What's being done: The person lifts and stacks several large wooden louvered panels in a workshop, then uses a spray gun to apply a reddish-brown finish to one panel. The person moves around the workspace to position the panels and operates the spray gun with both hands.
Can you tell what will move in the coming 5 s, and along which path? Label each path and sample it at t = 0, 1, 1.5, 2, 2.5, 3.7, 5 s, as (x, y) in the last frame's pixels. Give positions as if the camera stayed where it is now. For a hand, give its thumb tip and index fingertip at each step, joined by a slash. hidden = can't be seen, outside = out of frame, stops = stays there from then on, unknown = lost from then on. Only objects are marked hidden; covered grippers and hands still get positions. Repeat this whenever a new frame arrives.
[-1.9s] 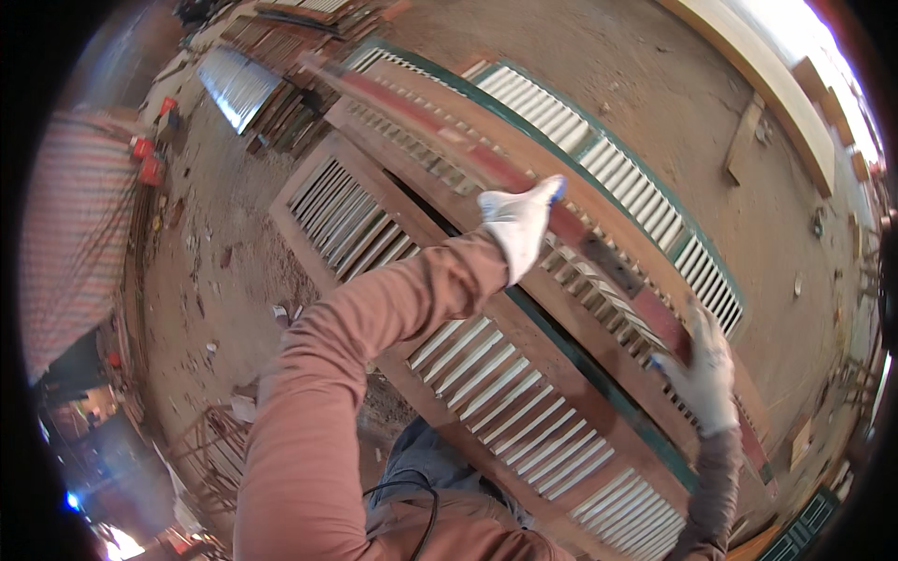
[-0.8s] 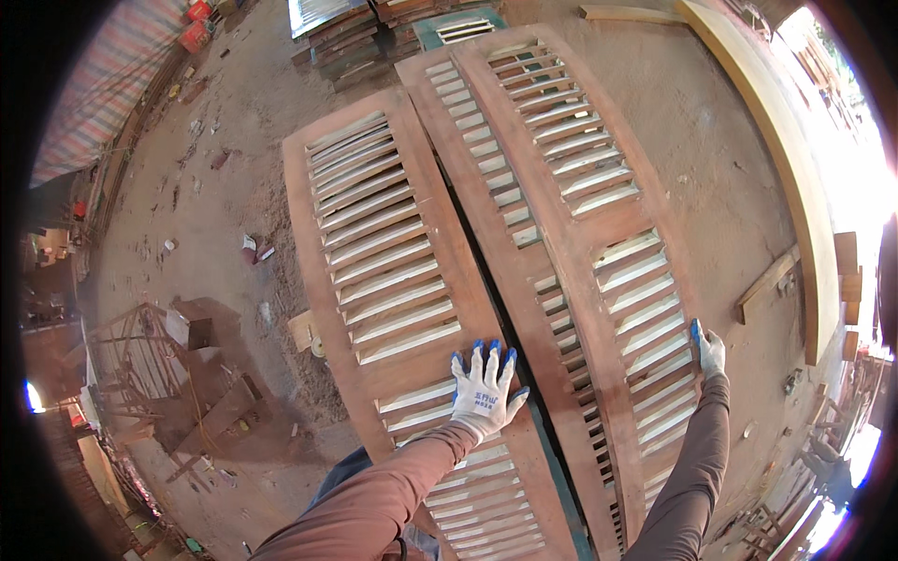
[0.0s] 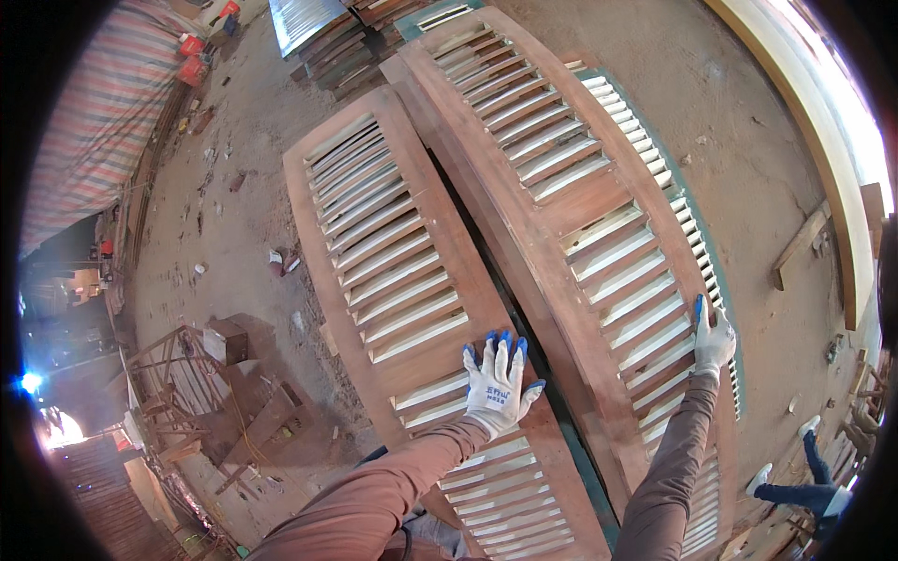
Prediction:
brown wooden louvered panel: (631, 295) (627, 308) (612, 305) (593, 345) (601, 344) (653, 353) (653, 353)
yellow air hose: hidden hidden hidden hidden hidden (395, 513) (454, 483)
left hand: (539, 385)/(520, 340) (578, 189)/(553, 166) (531, 166)/(529, 164) (502, 161)/(498, 136) (526, 189)/(520, 172) (328, 498)/(329, 492) (455, 449)/(453, 453)
right hand: (704, 301)/(714, 309) (704, 312)/(713, 318) (711, 323)/(711, 324) (687, 353)/(695, 352) (692, 356)/(697, 354) (492, 479)/(508, 466) (461, 524)/(464, 526)

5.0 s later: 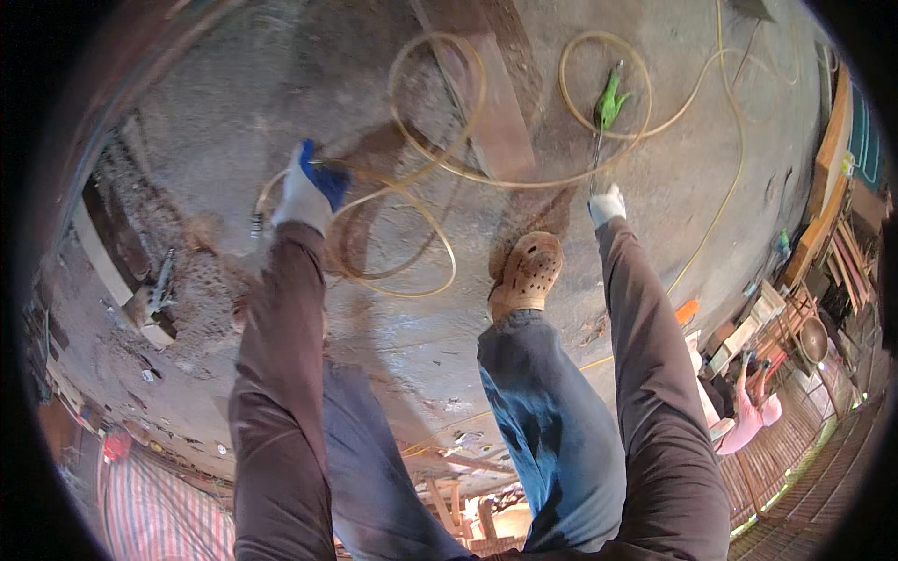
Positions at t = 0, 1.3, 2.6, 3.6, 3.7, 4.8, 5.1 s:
yellow air hose: (442, 161) hidden hidden hidden hidden (792, 536) hidden

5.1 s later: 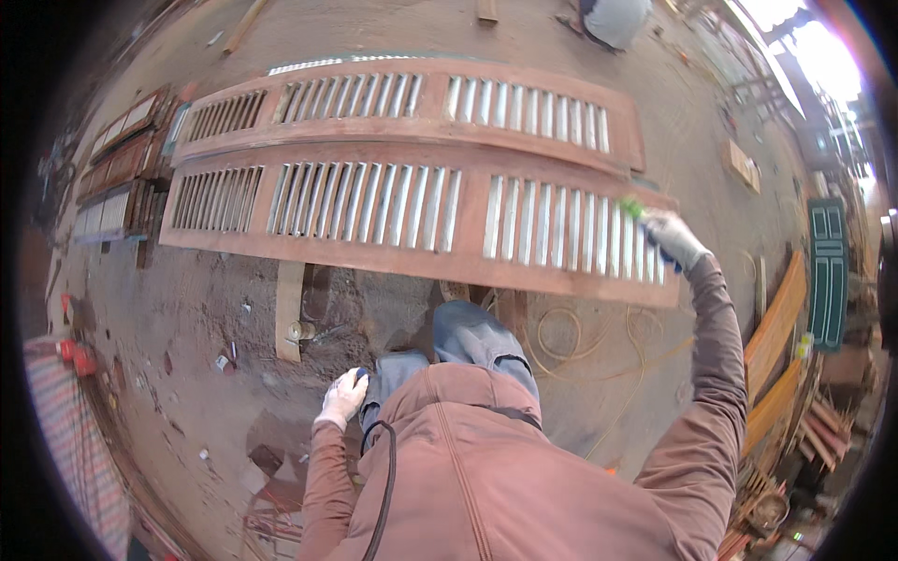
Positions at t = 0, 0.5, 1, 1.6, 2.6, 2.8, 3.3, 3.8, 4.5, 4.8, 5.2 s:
yellow air hose: (617, 367) (614, 262) (467, 188) (337, 231) (291, 181) (292, 172) (387, 229) (481, 427) (564, 336) (532, 365) (449, 323)
green air blow gun: (634, 210) (459, 172) (347, 107) (268, 154) (230, 111) (239, 107) (326, 106) (502, 255) (627, 226) (496, 263) (402, 338)
left hand: (365, 377)/(359, 370) (374, 356)/(367, 356) (428, 446)/(431, 446) (331, 436)/(337, 431) (301, 411)/(307, 407) (327, 411)/(336, 411) (292, 411)/(298, 410) (307, 405)/(315, 408) (364, 306)/(360, 300) (458, 311)/(439, 255) (350, 359)/(344, 362)
right hand: (643, 216)/(641, 228) (472, 155)/(477, 168) (332, 111)/(339, 124) (241, 173)/(251, 179) (206, 128)/(216, 134) (211, 126)/(221, 130) (295, 126)/(301, 126) (488, 273)/(492, 264) (627, 235)/(626, 222) (486, 282)/(478, 269) (372, 338)/(365, 331)

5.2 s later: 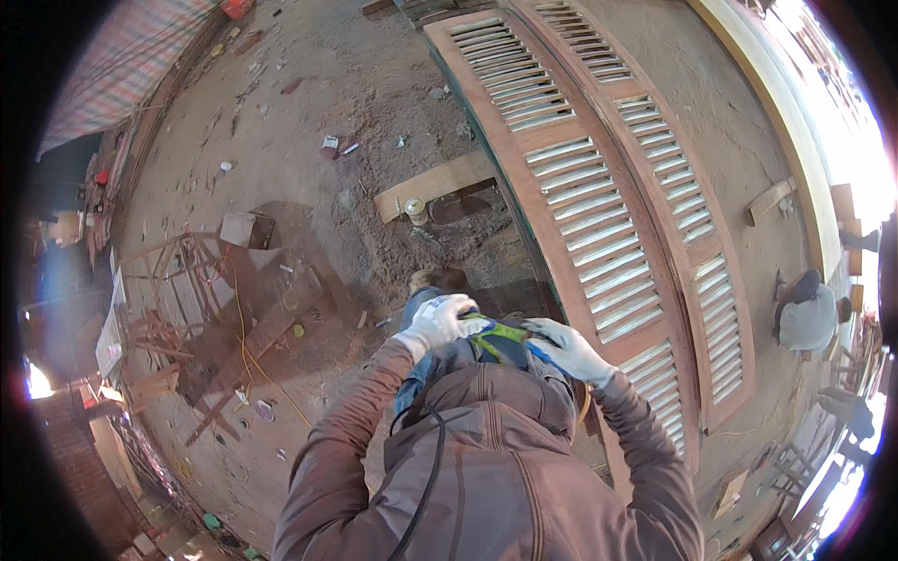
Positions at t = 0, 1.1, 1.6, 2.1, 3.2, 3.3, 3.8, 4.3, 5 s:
yellow air hose: (585, 404) (485, 300) (469, 295) hidden (325, 260) (339, 270) hidden hidden (528, 122)
green air blow gun: (498, 335) (381, 271) stops
spray gun with paint cup: (417, 215) (419, 223) (389, 221) (270, 151) (155, 216) (156, 216) (267, 157) (328, 86) (509, 8)
left hand: (488, 327)/(471, 315) (429, 241)/(436, 231) (421, 243)/(424, 234) (315, 189)/(318, 164) (193, 285)/(189, 260) (191, 288)/(189, 262) (268, 232)/(262, 219) (340, 126)/(345, 117) (356, 120)/(360, 105)
right hand: (531, 345)/(525, 329) (477, 311)/(482, 305) (464, 270)/(468, 256) (380, 198)/(400, 173) (225, 304)/(234, 251) (227, 303)/(235, 255) (265, 270)/(267, 209) (327, 169)/(320, 150) (483, 23)/(494, 15)

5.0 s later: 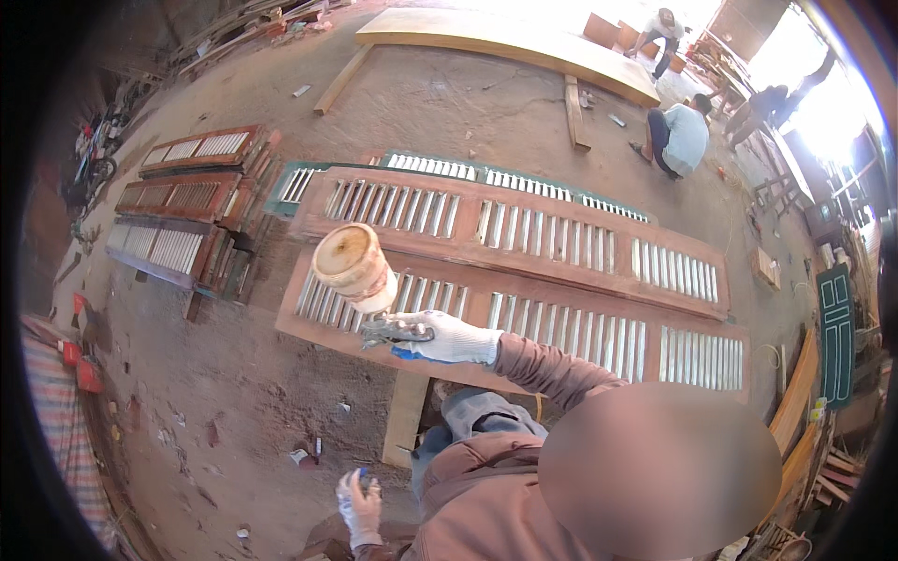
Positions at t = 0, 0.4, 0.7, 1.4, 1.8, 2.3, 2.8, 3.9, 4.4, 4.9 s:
yellow air hose: (539, 407) (510, 405) (493, 404) (479, 374) (477, 364) (474, 361) (457, 355) (444, 315) (424, 324) (442, 288)
spray gun with paint cup: (370, 292) (342, 395) (346, 415) (346, 419) (347, 411) (358, 403) (360, 405) (328, 238) (280, 249) (309, 177)
left hand: (371, 480)/(355, 467) (341, 422)/(367, 397) (344, 430)/(365, 415) (344, 430)/(363, 418) (344, 420)/(364, 412) (358, 415)/(375, 405) (361, 414)/(378, 403) (350, 356)/(342, 350) outside (464, 534)/(470, 530)
right hand: (396, 353)/(382, 326) (378, 437)/(361, 411) (388, 395)/(368, 374) (395, 214)/(402, 216) (394, 206)/(402, 212) (366, 221)/(354, 217) (366, 221)/(354, 217) (358, 271)/(345, 266) (293, 276)/(291, 274) (311, 202)/(316, 198)

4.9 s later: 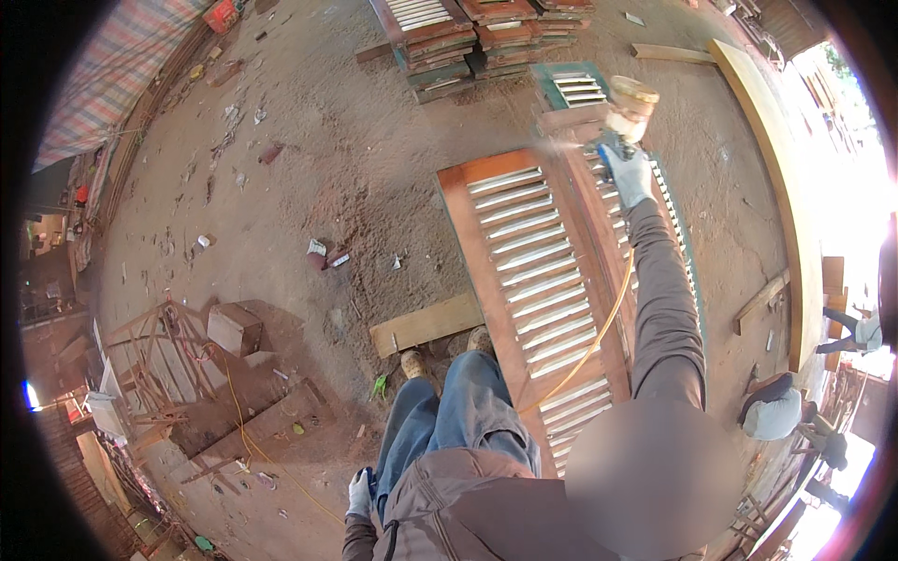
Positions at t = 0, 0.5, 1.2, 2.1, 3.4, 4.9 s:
yellow air hose: (596, 344) (631, 347) (599, 434) (584, 366) (595, 438) (621, 380)
spray gun with paint cup: (626, 126) (679, 137) (615, 230) (562, 172) (596, 240) (665, 189)
left hand: (365, 468)/(371, 468) (365, 443)/(364, 440) (595, 287)/(625, 271) (371, 397)/(365, 387) (575, 293)/(603, 279) (318, 475)/(322, 477)
right hand: (602, 145)/(607, 145) (654, 153)/(662, 152) (582, 301)/(585, 282) (546, 207)/(546, 200) (565, 305)/(569, 288) (641, 213)/(645, 214)

